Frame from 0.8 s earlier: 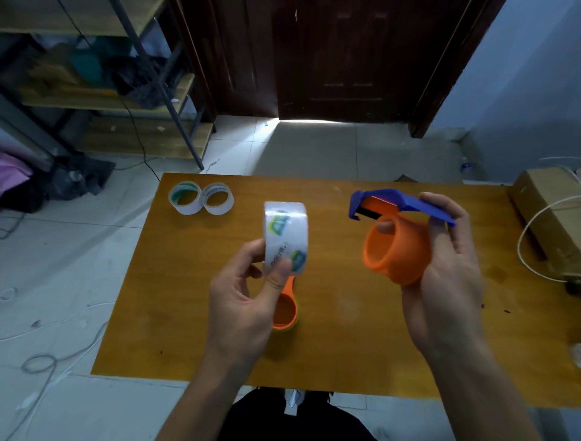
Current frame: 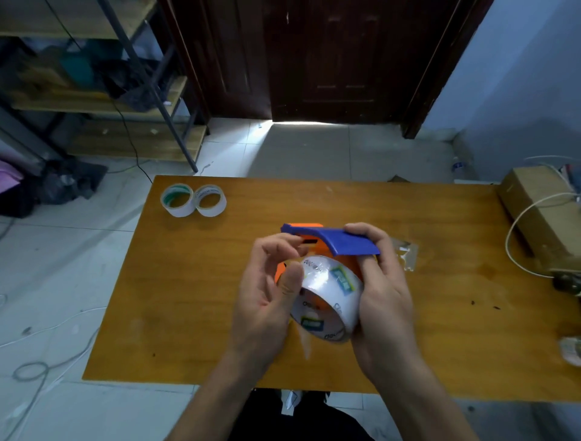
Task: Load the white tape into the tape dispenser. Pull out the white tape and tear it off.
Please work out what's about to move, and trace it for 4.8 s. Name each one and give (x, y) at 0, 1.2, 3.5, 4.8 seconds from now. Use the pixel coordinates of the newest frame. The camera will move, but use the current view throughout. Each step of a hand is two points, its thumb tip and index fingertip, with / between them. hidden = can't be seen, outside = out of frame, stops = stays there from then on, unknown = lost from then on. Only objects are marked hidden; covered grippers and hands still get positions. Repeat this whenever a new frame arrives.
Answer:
white tape roll: (325, 298) (347, 280) (329, 307) hidden
orange and blue tape dispenser: (327, 250) (332, 256) (337, 273) (347, 273)
left hand: (306, 260)/(302, 260) (301, 296)/(299, 289) (330, 327)/(332, 321) (347, 318)/(329, 325)
right hand: (351, 247)/(342, 236) (385, 240)/(358, 236) (351, 278)/(337, 254) (352, 307)/(371, 263)

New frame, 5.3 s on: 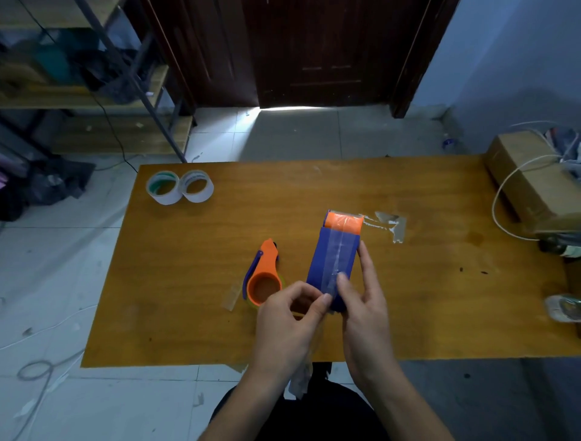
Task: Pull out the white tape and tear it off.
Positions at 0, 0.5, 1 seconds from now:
orange and blue tape dispenser: (335, 258) (349, 276) (332, 267)
left hand: (331, 293)/(329, 303) (301, 342)/(293, 346) (283, 360)/(279, 370)
right hand: (339, 272)/(355, 239) (337, 283)/(349, 259) (315, 289)/(336, 246)

